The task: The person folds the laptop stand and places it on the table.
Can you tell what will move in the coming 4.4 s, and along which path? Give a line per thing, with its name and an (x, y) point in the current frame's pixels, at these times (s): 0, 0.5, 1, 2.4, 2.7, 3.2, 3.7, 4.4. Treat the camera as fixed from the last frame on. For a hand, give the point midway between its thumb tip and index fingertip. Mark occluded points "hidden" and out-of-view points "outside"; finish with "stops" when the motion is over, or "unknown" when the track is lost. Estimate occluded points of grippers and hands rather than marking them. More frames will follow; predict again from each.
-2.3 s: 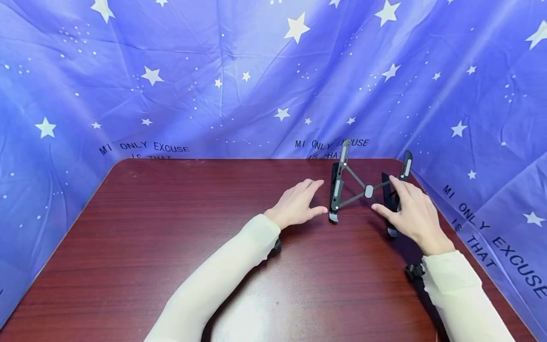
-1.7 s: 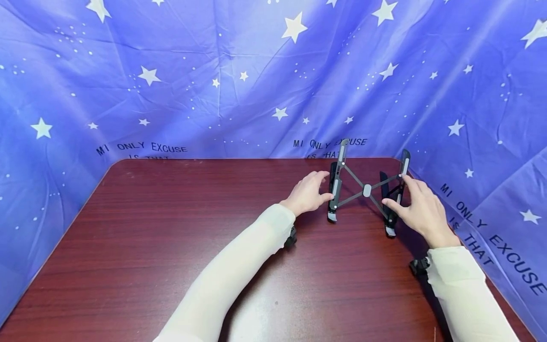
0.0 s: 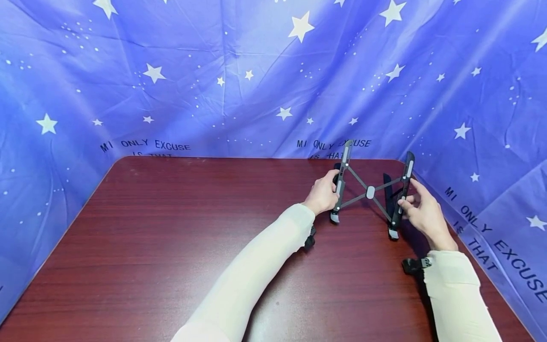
black folding laptop stand: (370, 192) (369, 192) (366, 193) (355, 194) (353, 194) (350, 195) (347, 196) (342, 196)
left hand: (343, 182) (343, 182) (340, 183) (329, 185) (327, 186) (323, 188) (320, 188) (314, 190)
right hand: (411, 189) (410, 189) (407, 189) (398, 190) (395, 190) (391, 190) (387, 191) (382, 191)

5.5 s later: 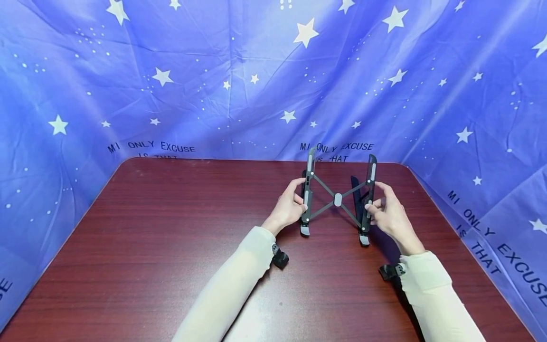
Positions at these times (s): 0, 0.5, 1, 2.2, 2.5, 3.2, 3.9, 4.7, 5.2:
black folding laptop stand: (338, 199) (333, 200) (328, 199) (317, 199) (313, 198) (307, 199) (299, 199) (289, 199) (283, 199)
left hand: (310, 193) (305, 194) (301, 194) (290, 195) (286, 195) (279, 195) (270, 196) (261, 198) (255, 199)
right hand: (377, 193) (372, 193) (366, 192) (354, 191) (350, 190) (343, 190) (335, 189) (325, 189) (319, 189)

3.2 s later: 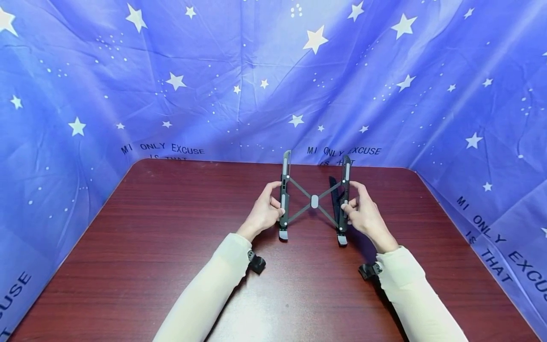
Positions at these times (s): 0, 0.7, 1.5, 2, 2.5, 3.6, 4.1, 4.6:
black folding laptop stand: (315, 201) (307, 201) (296, 202) (291, 201) (286, 203) (274, 204) stops
left hand: (286, 198) (278, 198) (269, 200) (263, 201) (257, 201) (244, 204) stops
right hand: (350, 193) (342, 192) (332, 192) (326, 192) (321, 192) (309, 192) stops

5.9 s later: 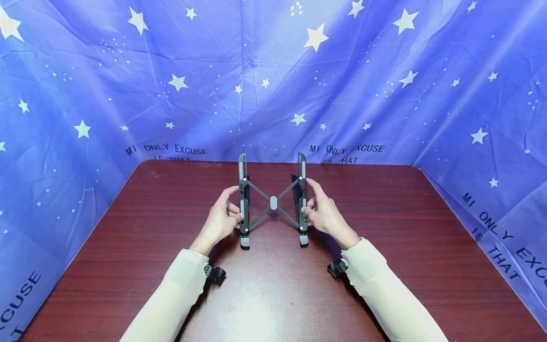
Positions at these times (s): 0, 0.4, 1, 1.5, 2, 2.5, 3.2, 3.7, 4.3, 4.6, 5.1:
left hand: (244, 202) (244, 202) (248, 204) (252, 205) (257, 207) (262, 209) (269, 211) (271, 212) stops
right hand: (309, 194) (307, 195) (304, 196) (300, 198) (295, 200) (291, 202) stops

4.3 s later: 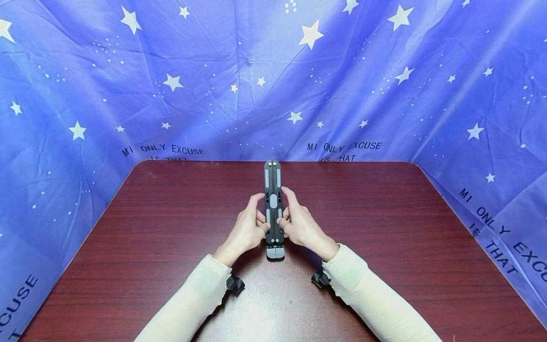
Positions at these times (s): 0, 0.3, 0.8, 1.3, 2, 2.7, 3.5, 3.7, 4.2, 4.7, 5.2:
left hand: (270, 211) (270, 211) (270, 209) (270, 208) (269, 207) (267, 215) (267, 238) (267, 239) (267, 237) (264, 234) (261, 231)
right hand: (284, 204) (284, 204) (285, 202) (284, 202) (283, 204) (291, 191) (287, 176) (286, 177) (289, 178) (293, 179) (295, 180)

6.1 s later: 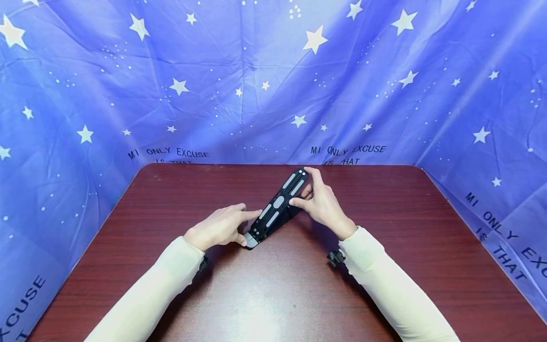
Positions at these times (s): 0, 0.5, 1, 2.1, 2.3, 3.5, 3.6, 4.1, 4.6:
left hand: (258, 229) (257, 237) (256, 238) (249, 226) (247, 223) (242, 215) stops

